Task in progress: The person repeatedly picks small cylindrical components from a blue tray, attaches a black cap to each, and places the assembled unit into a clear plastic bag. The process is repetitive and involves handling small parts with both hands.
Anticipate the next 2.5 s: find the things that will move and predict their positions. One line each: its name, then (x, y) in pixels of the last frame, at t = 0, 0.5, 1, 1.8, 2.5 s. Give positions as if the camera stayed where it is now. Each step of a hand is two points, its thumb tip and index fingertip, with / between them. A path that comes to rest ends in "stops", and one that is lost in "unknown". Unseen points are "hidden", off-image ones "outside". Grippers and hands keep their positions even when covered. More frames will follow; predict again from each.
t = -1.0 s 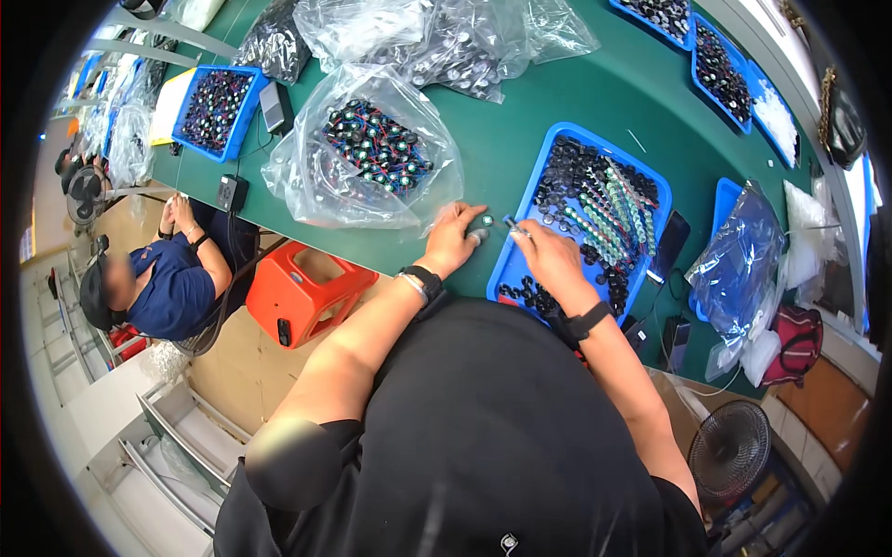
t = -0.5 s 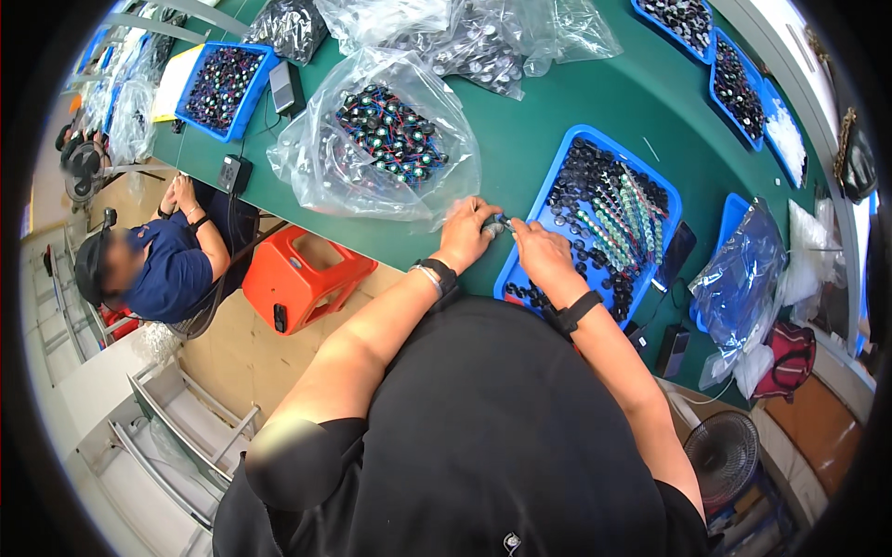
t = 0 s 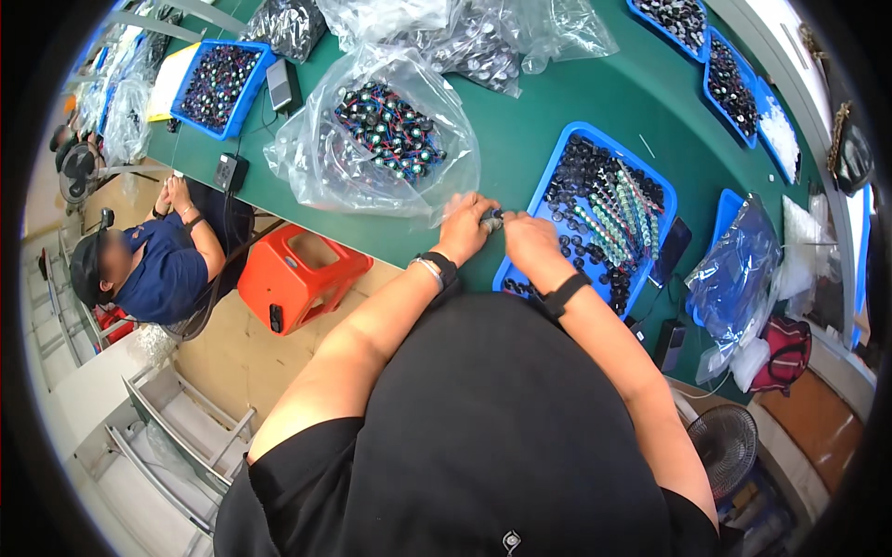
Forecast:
slim metal hand tool: (507, 216) (599, 221) (575, 215) stops
left hand: (490, 220)/(494, 204) (412, 145)/(392, 114) (558, 248)/(569, 234) (531, 246)/(532, 238) (543, 250)/(560, 231)
right hand: (515, 233)/(513, 222) (626, 226)/(632, 212) (595, 268)/(595, 259) (573, 253)/(566, 251) (574, 250)/(568, 246)

